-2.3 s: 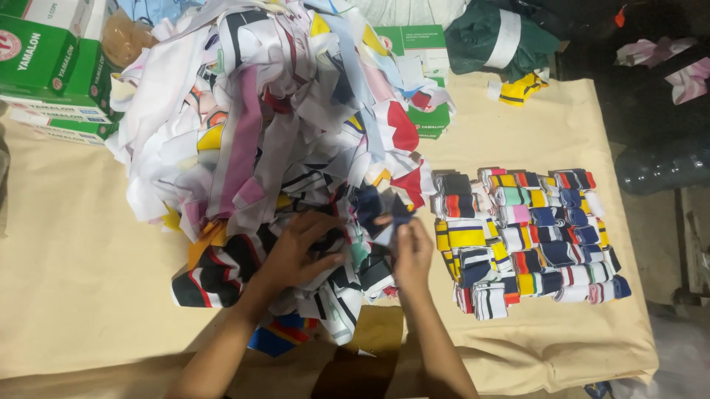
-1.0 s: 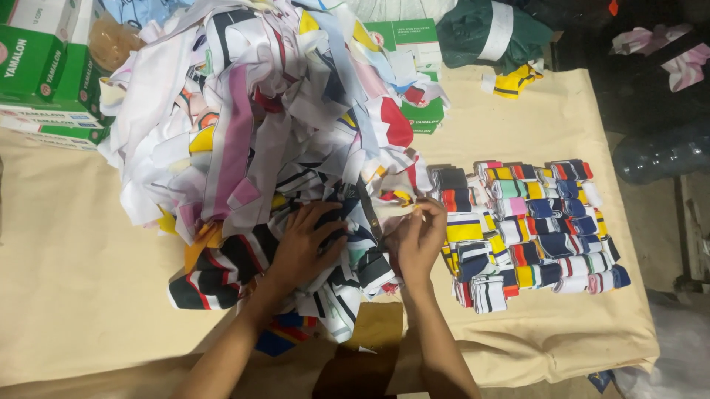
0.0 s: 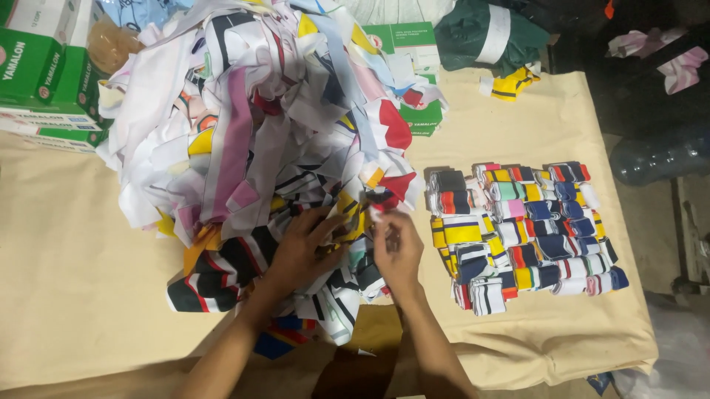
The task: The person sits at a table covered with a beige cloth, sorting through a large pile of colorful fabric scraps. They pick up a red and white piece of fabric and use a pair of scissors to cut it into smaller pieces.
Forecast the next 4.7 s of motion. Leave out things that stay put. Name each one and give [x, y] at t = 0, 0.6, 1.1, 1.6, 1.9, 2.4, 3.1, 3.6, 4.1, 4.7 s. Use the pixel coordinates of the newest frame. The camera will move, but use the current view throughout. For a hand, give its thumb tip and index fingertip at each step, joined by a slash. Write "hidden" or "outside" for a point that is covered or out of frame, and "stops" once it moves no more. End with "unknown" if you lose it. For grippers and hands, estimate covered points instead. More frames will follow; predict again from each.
red and white fabric strip: [392, 194] [332, 238] [336, 223] [380, 264] [367, 268] [382, 254] [375, 245] [358, 219] [351, 216] [347, 218]
yellow fabric scrap with black stripes: [349, 215] [345, 250] [345, 250] [351, 232] [350, 243] stops
left hand: [343, 247]/[345, 221] [311, 231]/[319, 218] [280, 203]/[295, 203] [304, 222]/[338, 221] [347, 243]/[342, 200] [350, 224]/[344, 253] [330, 209]/[334, 246] [307, 183]/[303, 194] [285, 200]/[291, 172] [362, 232]/[378, 262]
right hand: [378, 223]/[378, 218] [354, 234]/[349, 225] [404, 218]/[399, 214] [400, 215]/[401, 216] [370, 245]/[376, 203] [407, 221]/[396, 230] [421, 227]/[416, 228] [432, 209]/[425, 212] [440, 222]/[438, 209] [381, 229]/[380, 227]

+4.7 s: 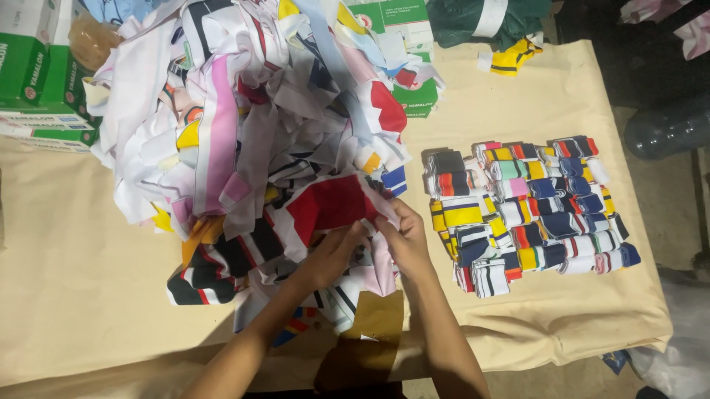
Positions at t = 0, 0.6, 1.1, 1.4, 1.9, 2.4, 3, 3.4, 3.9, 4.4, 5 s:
red and white fabric strip: [337, 206] [351, 212] [350, 209] [364, 204] [391, 223] [407, 194] [339, 184] [345, 187] [342, 190] [348, 197] [350, 191]
left hand: [354, 220]/[374, 249] [325, 200]/[339, 237] [349, 217]/[344, 222] [366, 221]/[361, 211] [383, 208]/[398, 223] [396, 181]/[417, 179] [318, 140]/[318, 127] [347, 185]/[312, 134] [332, 183]/[286, 135] [341, 184]/[295, 131] [357, 213]/[312, 158]
right hand: [374, 216]/[374, 214] [399, 199]/[381, 223] [370, 220]/[371, 223] [366, 238]/[371, 234] [374, 231]/[371, 231] [382, 220]/[371, 226] [355, 225]/[359, 233] [387, 211]/[376, 213] stops

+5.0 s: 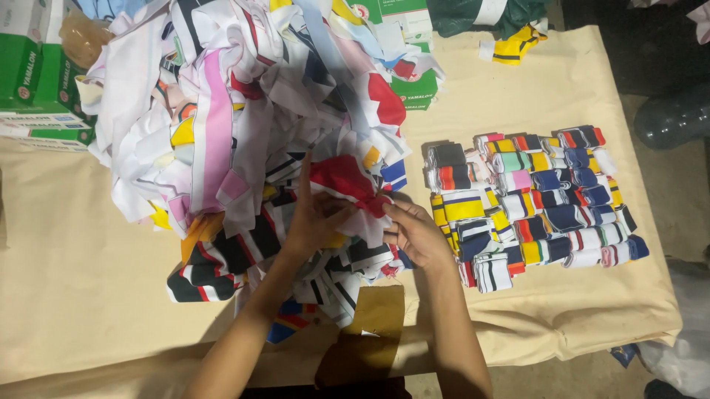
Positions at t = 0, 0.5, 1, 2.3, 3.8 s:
left hand: [355, 211]/[308, 156] [357, 214]/[351, 229] [356, 209]/[346, 203] [341, 202]/[349, 191] [358, 219]/[362, 207]
right hand: [386, 206]/[378, 206] [386, 198]/[367, 203] [375, 204]/[360, 207] [368, 209]/[391, 192] [397, 198]/[377, 208]

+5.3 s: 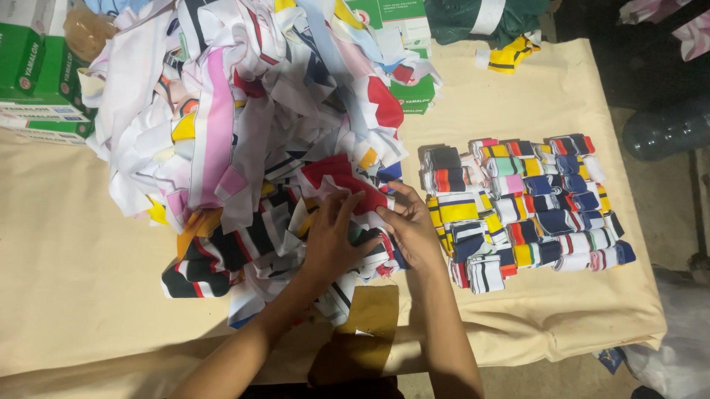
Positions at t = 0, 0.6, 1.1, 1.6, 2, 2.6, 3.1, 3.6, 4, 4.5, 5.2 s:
red and white fabric strip: [345, 188] [347, 190] [342, 189] [338, 193] [339, 195] [343, 199] [341, 209] [343, 206] [349, 214] [353, 245] [333, 219]
left hand: [377, 231]/[363, 193] [344, 215]/[353, 204] [350, 212]/[350, 207] [342, 206]/[347, 199] [338, 194]/[351, 195] [332, 198]/[344, 213] [343, 206]/[344, 215] [352, 228]/[351, 208] [368, 243]/[364, 218] [348, 227]/[365, 219] [338, 211]/[335, 179]
right hand: [378, 211]/[389, 184] [381, 207]/[387, 186] [348, 229]/[379, 190] [365, 210]/[361, 207] [366, 207]/[371, 200] [374, 200]/[369, 207] [348, 223]/[353, 214] [363, 205]/[372, 204] [362, 223]/[371, 219] [381, 193]/[379, 202] [359, 246]/[371, 235]

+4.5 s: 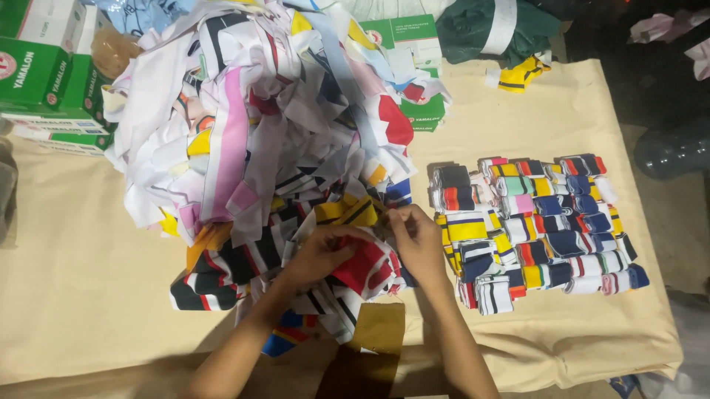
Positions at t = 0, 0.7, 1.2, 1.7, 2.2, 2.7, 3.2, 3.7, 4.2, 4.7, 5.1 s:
red and white fabric strip: [362, 264] [343, 237] [331, 233] [309, 249] [327, 261] [326, 263] [327, 263] [320, 253] [319, 258] [304, 249] [305, 252]
scissors with wrapped handles: hidden [378, 246] [386, 252] [376, 250] [374, 254] [382, 249] [364, 259] [370, 257] [371, 250] [402, 262] [403, 279]
left hand: [357, 245]/[374, 237] [348, 229]/[345, 197] [332, 224]/[326, 188] [331, 231]/[330, 200] [359, 254]/[359, 222] [364, 265]/[368, 233] [349, 244]/[357, 226] [323, 223]/[327, 194] [327, 224]/[337, 213] [316, 222]/[316, 195] [307, 218]/[314, 212]
right hand: [390, 212]/[389, 220] [367, 264]/[380, 253] [395, 250]/[386, 245] [380, 269]/[376, 245] [365, 268]/[364, 262] [385, 244]/[374, 247] [353, 274]/[368, 272] [368, 261]/[366, 260] [368, 251]/[360, 254] [400, 281]/[395, 280] [418, 298]/[386, 296]

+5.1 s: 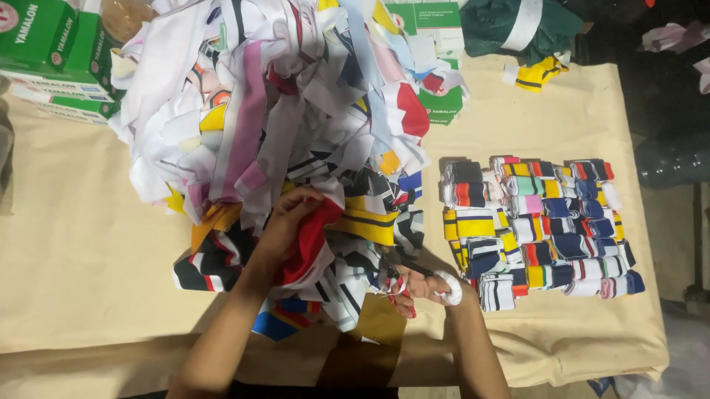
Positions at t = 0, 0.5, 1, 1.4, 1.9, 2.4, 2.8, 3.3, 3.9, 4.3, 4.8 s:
red and white fabric strip: [312, 236] [309, 231] [318, 230] [298, 229] [314, 233] [316, 233] [320, 232] [314, 235] stops
scissors with wrapped handles: [406, 269] [406, 275] [402, 254] [420, 225] [395, 246] [387, 252] [392, 252] [393, 255] [397, 255] [391, 256] [386, 256]
yellow fabric scrap with black stripes: [367, 223] [367, 223] [370, 217] [327, 181] [343, 171] stops
left hand: [316, 202]/[323, 196] [312, 203]/[316, 179] [352, 221]/[343, 216] [301, 185]/[301, 192] [324, 206]/[324, 177] [327, 209]/[332, 183] [328, 208]/[332, 185] [334, 221]/[339, 192] [339, 219]/[343, 190] [345, 219]/[344, 192] [344, 217]/[335, 202]
right hand: [420, 289]/[388, 286] [419, 290]/[403, 291] [439, 279]/[403, 276] [455, 256]/[413, 249] [425, 291]/[402, 288] [417, 298]/[401, 295] [419, 298]/[409, 290] [415, 301]/[410, 294] [416, 298]/[410, 291] [410, 299]/[403, 294] [417, 299]/[399, 271]

